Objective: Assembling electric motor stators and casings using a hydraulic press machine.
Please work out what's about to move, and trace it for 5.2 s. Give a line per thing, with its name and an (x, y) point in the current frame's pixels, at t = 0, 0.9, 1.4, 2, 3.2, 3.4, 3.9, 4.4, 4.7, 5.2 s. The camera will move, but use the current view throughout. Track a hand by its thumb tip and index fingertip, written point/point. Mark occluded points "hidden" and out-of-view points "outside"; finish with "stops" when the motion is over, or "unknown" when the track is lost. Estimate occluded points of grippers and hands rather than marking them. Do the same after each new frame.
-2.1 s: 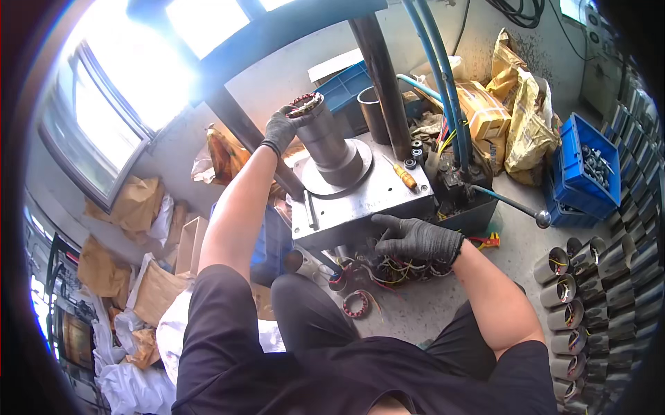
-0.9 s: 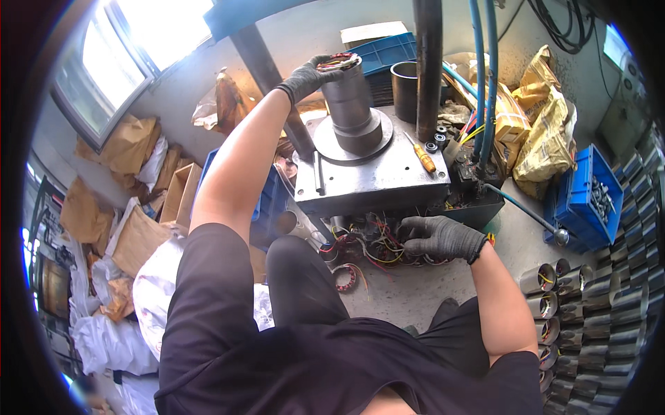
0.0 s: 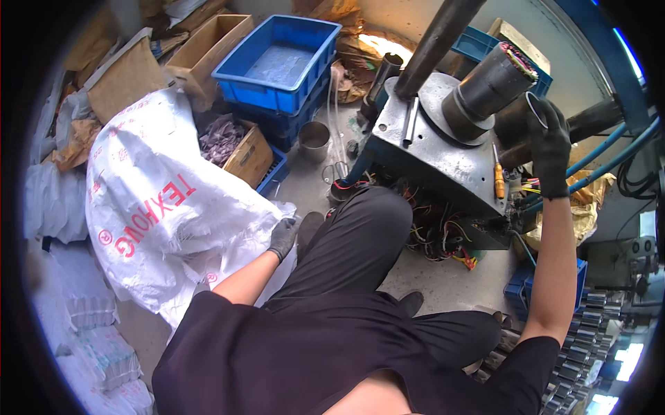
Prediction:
stator with red windings and wires: (519, 61) (504, 55) (506, 53) (501, 53) (523, 65) (523, 65) (523, 65) (523, 65) (510, 57) (512, 63)
shiny steel motor casing: (315, 141) (309, 142) (301, 160) (293, 194) (299, 177) (331, 123) (485, 182) (453, 234) (451, 227) (457, 232)
left hand: (297, 224)/(293, 224) (311, 163)/(301, 146) (304, 167)/(296, 161) (290, 200)/(287, 200) (275, 184)/(278, 182) (292, 137)/(291, 138) (455, 181)/(446, 173) (441, 245)/(437, 233) (443, 239)/(433, 225) (448, 242)/(442, 228)
right hand: (530, 118)/(537, 100) (513, 56)/(514, 47) (507, 54)/(501, 58) (506, 55)/(500, 47) (555, 131)/(559, 119) (555, 249)/(556, 239) (555, 240)/(560, 225) (519, 69)/(511, 74) (528, 58)/(525, 63) (519, 50)/(519, 51)

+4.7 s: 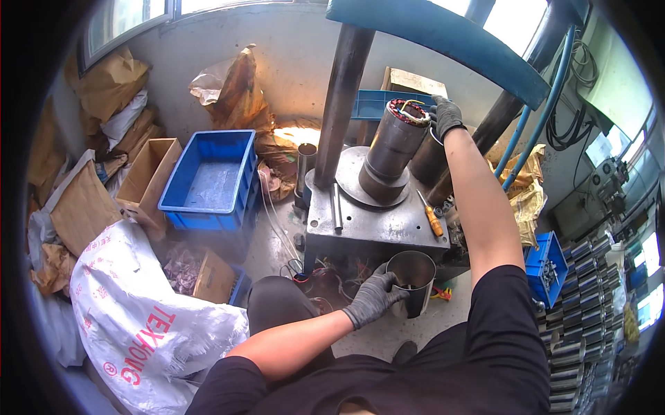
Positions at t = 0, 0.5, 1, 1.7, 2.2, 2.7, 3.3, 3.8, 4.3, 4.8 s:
shiny steel motor casing: (410, 282) (418, 283) (421, 283) (412, 275) (430, 126) (436, 97) (431, 90) (428, 91) (428, 93) (430, 96)
press control lever with ball knob: (529, 293) (529, 293) (529, 293) (529, 293) (544, 288) (545, 263) (540, 266) (532, 278) (521, 282) (502, 292)
left hand: (406, 295)/(395, 286) (413, 295)/(404, 286) (416, 297)/(405, 288) (403, 287)/(395, 282) (407, 168)/(400, 154) (414, 76)/(410, 63) (426, 60)/(407, 64) (421, 57)/(404, 63) (424, 69)/(409, 64) (380, 198)/(369, 184)
right hand: (431, 95)/(430, 101) (421, 92)/(421, 92) (409, 114)/(406, 111) (505, 243)/(507, 240) (538, 264)/(541, 259) (546, 196)/(554, 188) (542, 223)/(547, 212) (524, 264)/(529, 252) (511, 305)/(507, 295) (492, 332)/(496, 333)

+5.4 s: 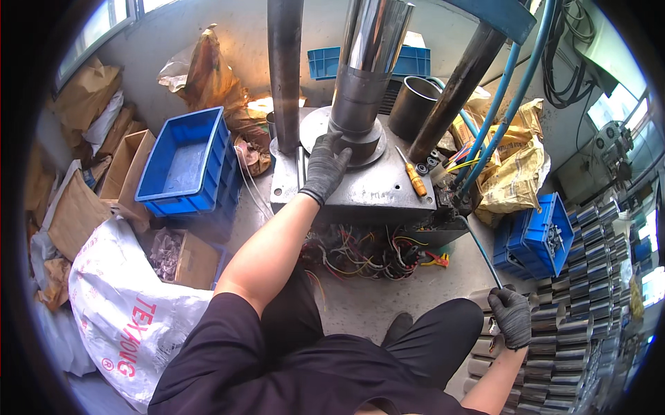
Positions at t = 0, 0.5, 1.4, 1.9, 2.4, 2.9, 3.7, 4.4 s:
press control lever with ball knob: (485, 258) (485, 257) (512, 241) (500, 220) (487, 246) (490, 254) (503, 233) (486, 252)
right hand: (491, 298)/(496, 302) (493, 297)/(497, 298) (530, 246)/(530, 236) (532, 210)/(537, 198) (497, 299)/(498, 291) (498, 303)/(497, 300) (537, 236)/(536, 226) (498, 301)/(497, 296)

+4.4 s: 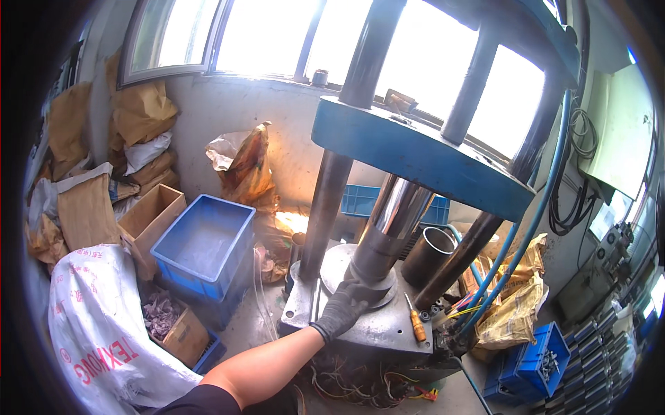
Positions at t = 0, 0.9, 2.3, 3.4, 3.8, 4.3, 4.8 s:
press control lever with ball knob: (475, 389) (477, 389) (481, 383) (502, 362) (502, 341) (496, 343) (494, 345)
left hand: (363, 304)/(361, 288) (366, 307)/(364, 292) (365, 309)/(365, 293) (371, 320)/(370, 307) (385, 392)/(407, 372) (376, 388)/(388, 365) (359, 364)/(360, 340)
right hand: outside outside outside (550, 337)/(549, 339) (550, 288)/(552, 298) (546, 298)/(548, 303) (544, 301)/(547, 305)

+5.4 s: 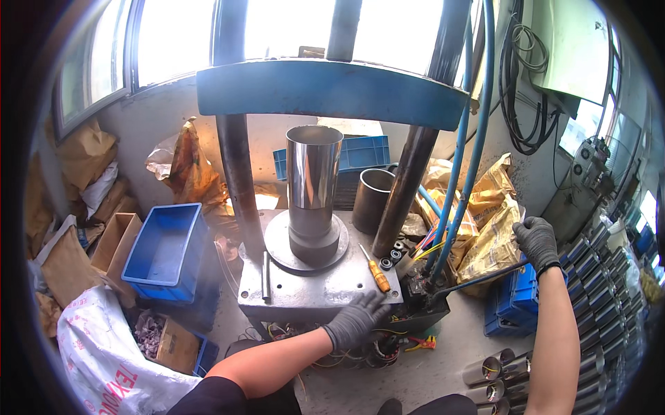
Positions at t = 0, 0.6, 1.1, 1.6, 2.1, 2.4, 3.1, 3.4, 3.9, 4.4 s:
shiny steel motor casing: (313, 168) (313, 168) (313, 168) (310, 171) (342, 179) (368, 267) (330, 301) (336, 290) (415, 328) (466, 389)
gray steel guide sleeve: (311, 222) (311, 222) (311, 222) (311, 222) (310, 225) (333, 220) (303, 240) (305, 244) (307, 250) (330, 266)
press control lever with ball knob: (488, 275) (489, 281) (475, 319) (479, 326) stops
yellow-handled screwdriver: (377, 274) (357, 245) stops
left hand: (380, 333)/(387, 305) (379, 288)/(372, 260) (406, 354)/(421, 336) (364, 270)/(363, 269) (307, 242)/(325, 234) (301, 245)/(310, 247) (309, 229)/(305, 221) (396, 269)/(391, 261) (374, 266)/(366, 259) (337, 226)/(324, 223)
right hand: (516, 226)/(521, 231) (521, 233)/(525, 242) (512, 330)/(517, 324) (312, 160)/(317, 144) (321, 207)/(317, 201) (347, 309)/(358, 292) (308, 312)/(305, 318) (356, 315)/(352, 319) (437, 336)/(432, 339) (475, 393)/(478, 383)

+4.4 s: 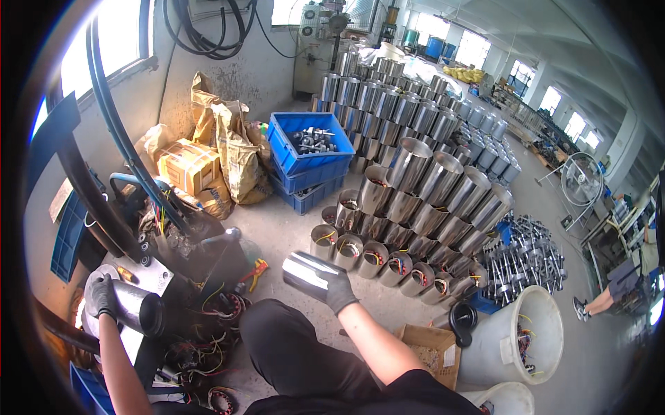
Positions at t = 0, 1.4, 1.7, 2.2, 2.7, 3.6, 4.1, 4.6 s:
shiny steel motor casing: (311, 275) (440, 272) (443, 269) hidden hidden hidden hidden hidden
gray steel guide sleeve: (134, 308) (130, 315) (131, 314) (140, 310) (125, 322) (75, 295) (71, 303) (71, 294)
left hand: (105, 280)/(102, 286) (100, 285)/(95, 293) (102, 284)/(97, 290) (110, 312)/(102, 310) (125, 318)/(134, 315) (100, 298)/(109, 292) (108, 310)/(115, 306) (116, 312)/(122, 306)
right hand: (313, 274)/(308, 264) (439, 276)/(438, 276) (433, 270)/(438, 265) (237, 307)/(227, 292) (137, 331)/(134, 317) (68, 285)/(74, 271) (73, 282)/(63, 264) (76, 262)/(72, 256)

